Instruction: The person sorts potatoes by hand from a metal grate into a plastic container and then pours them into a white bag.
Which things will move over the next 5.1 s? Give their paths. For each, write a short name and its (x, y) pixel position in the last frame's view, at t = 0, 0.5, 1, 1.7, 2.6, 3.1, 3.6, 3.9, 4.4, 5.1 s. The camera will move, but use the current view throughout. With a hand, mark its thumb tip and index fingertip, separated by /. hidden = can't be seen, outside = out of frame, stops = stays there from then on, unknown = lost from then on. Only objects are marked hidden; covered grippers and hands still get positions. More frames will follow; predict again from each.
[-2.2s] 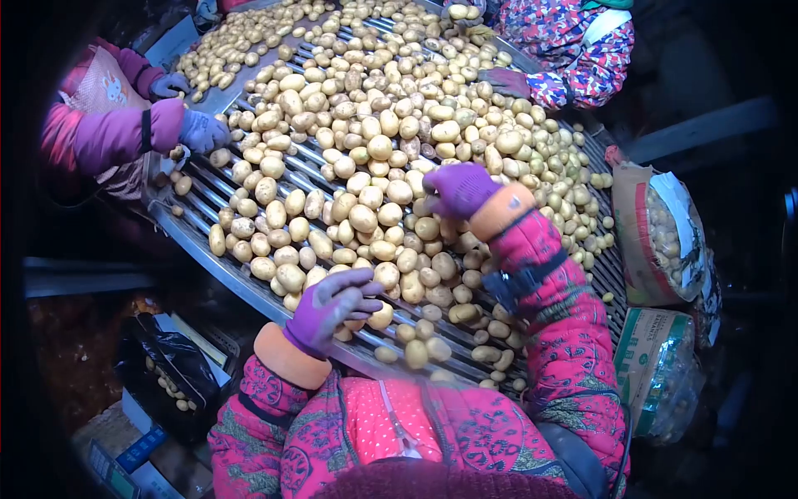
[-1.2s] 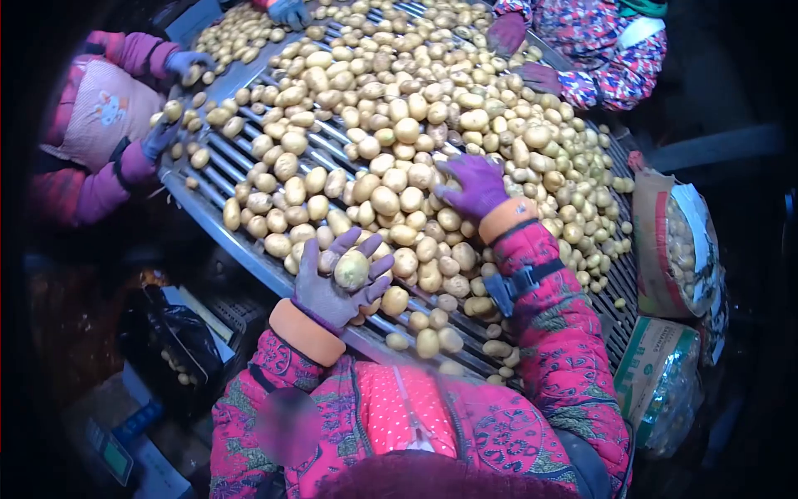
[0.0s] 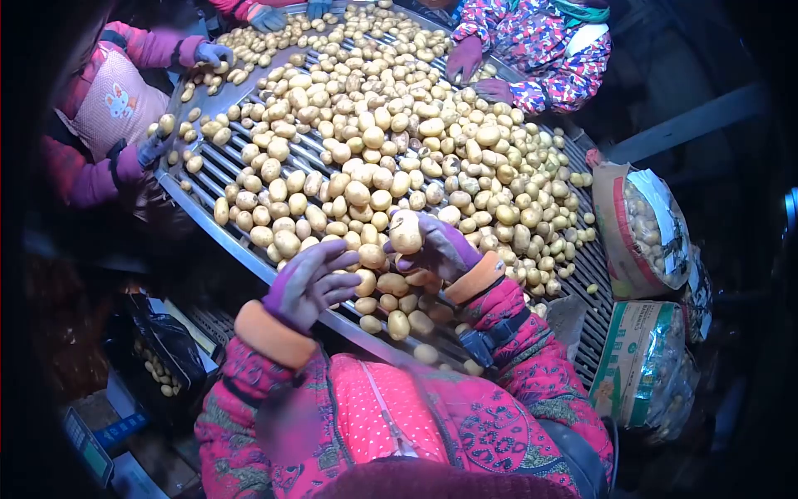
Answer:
yellow potato: (405, 233) (300, 277) (296, 284) (318, 313) (280, 281) (230, 353) hidden hidden hidden hidden
yellow potato: (448, 217) (448, 217) (435, 226) (319, 273) (270, 221) (193, 326) hidden hidden hidden hidden
yellow potato: hidden hidden hidden hidden hidden hidden hidden (327, 293) (333, 279) (329, 271)
left hand: (318, 250)/(340, 243) (289, 245)/(309, 251) (280, 248)/(305, 259) (314, 277)/(343, 259) (257, 237)/(297, 229) (201, 331)/(216, 305) (207, 427)/(203, 423) (314, 306)/(318, 270) (342, 272)/(351, 265) (334, 259)/(346, 260)
right hand: (415, 218)/(394, 217) (457, 244)/(459, 222) (434, 241)/(434, 223) (390, 220)/(389, 196) (355, 142)/(350, 136) (359, 154)/(357, 133) (368, 221)/(363, 198) (332, 299)/(315, 276) (428, 156)/(429, 146) (415, 149)/(420, 117)

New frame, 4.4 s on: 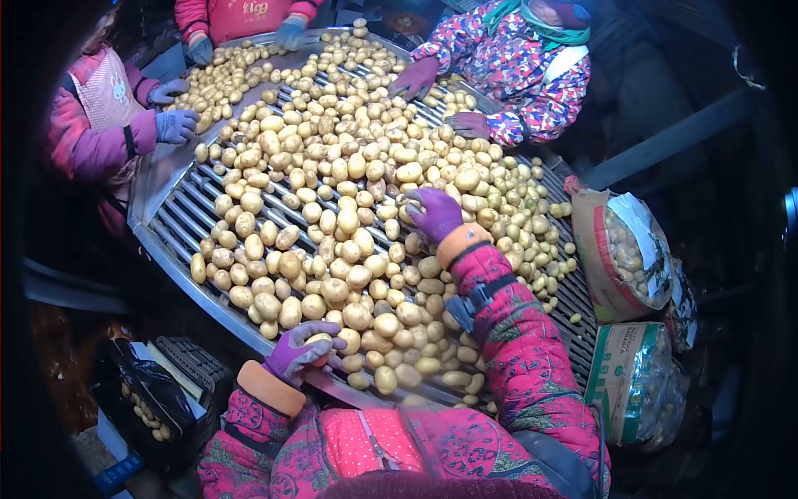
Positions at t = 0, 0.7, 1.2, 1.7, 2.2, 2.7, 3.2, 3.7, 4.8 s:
yellow potato: (319, 348) (314, 339) (312, 337) (313, 338) (310, 338) (313, 354) (335, 363) (264, 419) hidden
left hand: (328, 343)/(335, 331) (319, 329)/(330, 324) (317, 325)/(330, 322) (317, 324)/(331, 322) (310, 324)/(326, 320) (310, 328)/(327, 334) (315, 355)/(344, 336) (234, 386)/(270, 399) (236, 445)/(224, 438)
right hand: (407, 207)/(407, 196) (393, 197)/(397, 162) (389, 196)/(395, 156) (386, 194)/(395, 156) (393, 191)/(396, 164) (493, 277)/(510, 238) (549, 384)/(564, 365) (456, 333)/(461, 305) (416, 345)/(420, 309)

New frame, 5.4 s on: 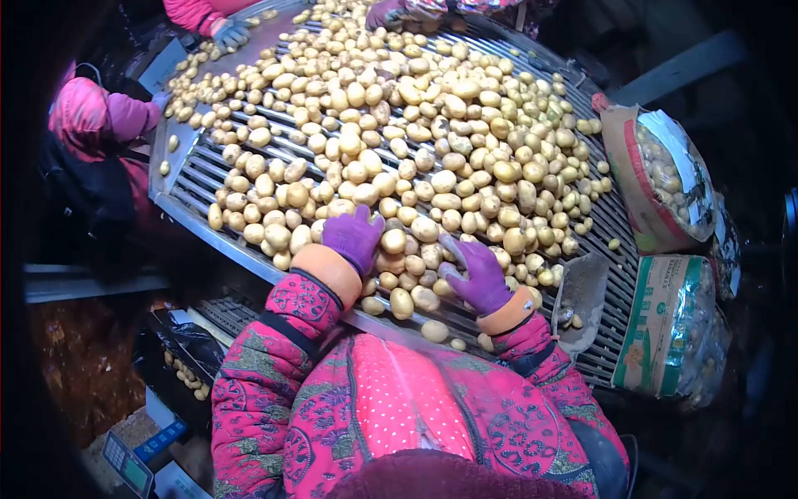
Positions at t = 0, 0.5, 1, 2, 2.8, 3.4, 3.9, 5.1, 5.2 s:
yellow potato: hidden (267, 268) (339, 312) (281, 471) hidden hidden hidden hidden hidden
yellow potato: hidden (415, 227) (380, 238) hidden hidden hidden hidden hidden hidden
yellow potato: hidden hidden hidden hidden hidden (283, 231) (316, 309) (293, 307) (290, 311)
yellow potato: hidden hidden hidden hidden hidden hidden (340, 243) (284, 279) (280, 283)
left hand: (371, 246)/(376, 223) (240, 263)/(267, 239) (336, 290)/(357, 251) (278, 463)/(267, 458) (322, 239)/(327, 224) (289, 246)/(280, 213) (315, 282)/(325, 257) (257, 264)/(306, 253) (256, 268)/(301, 254)
right hand: (443, 269)/(444, 236) (422, 241)/(415, 212) (382, 262)/(372, 214) (401, 244)/(395, 219) (412, 265)/(408, 240) (357, 247)/(358, 227) (343, 258)/(339, 224) (329, 224)/(316, 197) (320, 224)/(314, 195)

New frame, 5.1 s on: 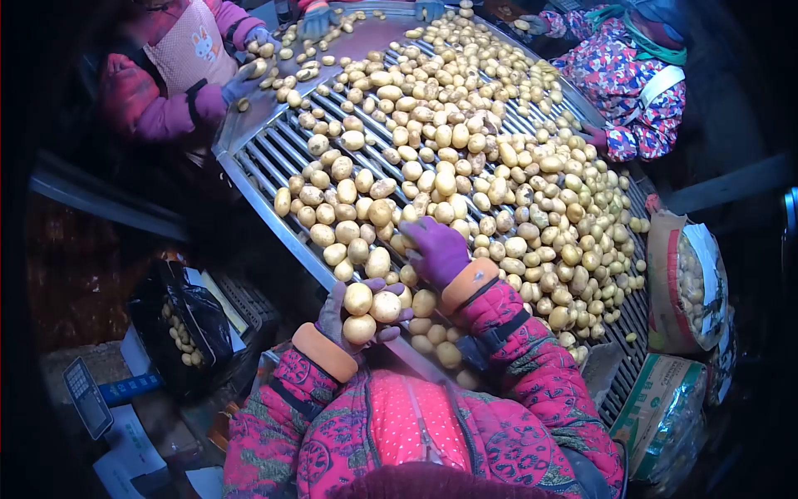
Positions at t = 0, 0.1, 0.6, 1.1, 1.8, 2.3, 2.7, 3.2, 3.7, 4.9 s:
yellow potato: (359, 328) (354, 330) (354, 358) (273, 410) hidden hidden hidden hidden hidden hidden
yellow potato: (358, 298) (351, 300) (352, 326) (257, 385) hidden hidden hidden hidden hidden hidden
yellow potato: (385, 307) (380, 308) (382, 337) (283, 386) hidden hidden hidden hidden hidden hidden
yellow potato: (404, 241) (413, 242) (374, 307) (266, 361) hidden hidden hidden hidden hidden hidden
yellow potato: hidden hidden hidden hidden hidden (379, 263) (380, 277) (345, 306) (387, 321) (304, 334)
yellow potato: hidden hidden hidden hidden hidden hidden hidden (419, 295) (450, 274) (302, 303)
left hand: (335, 275)/(386, 279) (332, 277)/(380, 278) (333, 309)/(378, 302) (231, 383)/(268, 350) (272, 355)/(279, 341) (406, 300)/(409, 289) (388, 291)/(386, 261) (351, 322)/(349, 279) (388, 296)/(403, 281) (281, 308)/(325, 284)
right hand: (409, 256)/(404, 226) (406, 255)/(406, 223) (384, 308)/(370, 281) (368, 318)/(356, 295) (489, 314)/(491, 291) (502, 301)/(512, 277) (463, 313)/(459, 297) (422, 310)/(410, 281) (450, 279)/(442, 257) (398, 222)/(383, 198)

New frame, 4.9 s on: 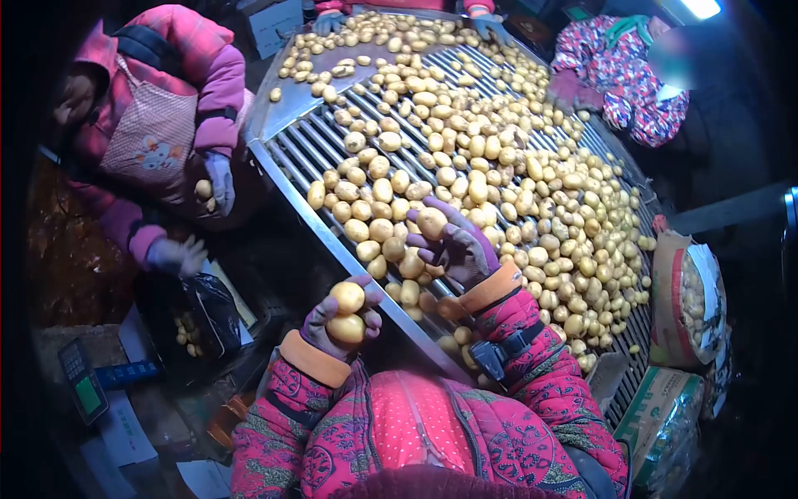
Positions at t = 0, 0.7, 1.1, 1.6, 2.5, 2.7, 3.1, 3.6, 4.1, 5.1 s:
yellow potato: (345, 328) (342, 320) (327, 336) (356, 313) (239, 406) (195, 392) hidden hidden hidden hidden
yellow potato: (345, 297) (337, 291) (320, 307) (349, 285) (222, 392) (179, 379) hidden hidden hidden hidden
yellow potato: hidden hidden hidden (378, 283) (235, 383) (189, 375) hidden hidden hidden hidden
yellow potato: hidden hidden hidden hidden hidden hidden (421, 274) (451, 335) (377, 315) hidden
left hand: (325, 300)/(368, 279) (317, 286)/(350, 277) (297, 301)/(333, 288) (326, 272)/(369, 262) (203, 389)/(220, 373) (169, 382)/(178, 372) (197, 352)/(201, 304) (450, 315)/(467, 304) (361, 285)/(391, 289) (227, 396)/(218, 386)
right hand: (447, 223)/(428, 200) (395, 230)/(396, 209) (373, 238)/(373, 229) (450, 275)/(450, 247) (416, 270)/(403, 242) (413, 267)/(402, 240) (424, 290)/(421, 261) (469, 336)/(454, 312) (492, 376)/(498, 350) (469, 346)/(470, 317)

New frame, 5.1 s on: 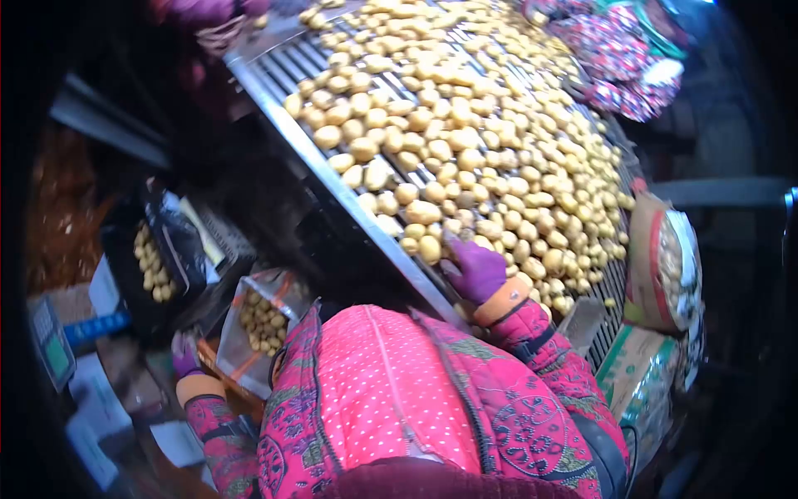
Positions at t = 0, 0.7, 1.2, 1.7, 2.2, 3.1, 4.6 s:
yellow potato: hidden hidden (394, 186) (378, 198) (423, 225) (407, 215) (340, 247)
yellow potato: hidden hidden hidden hidden (475, 193) (417, 178) (345, 200)
yellow potato: hidden hidden hidden hidden hidden (479, 163) (369, 227)
left hand: (190, 339)/(181, 329) (427, 218)/(427, 203) (394, 164)/(395, 163) (371, 169)/(385, 179) (443, 197)/(449, 201) (399, 159)/(436, 176) (326, 185)/(379, 181)
right hand: (447, 267)/(449, 235) (448, 254)/(443, 239) (473, 247)/(476, 224) (432, 253)/(422, 222) (482, 211)/(472, 186) (484, 173)/(486, 141) (402, 200)/(383, 171)

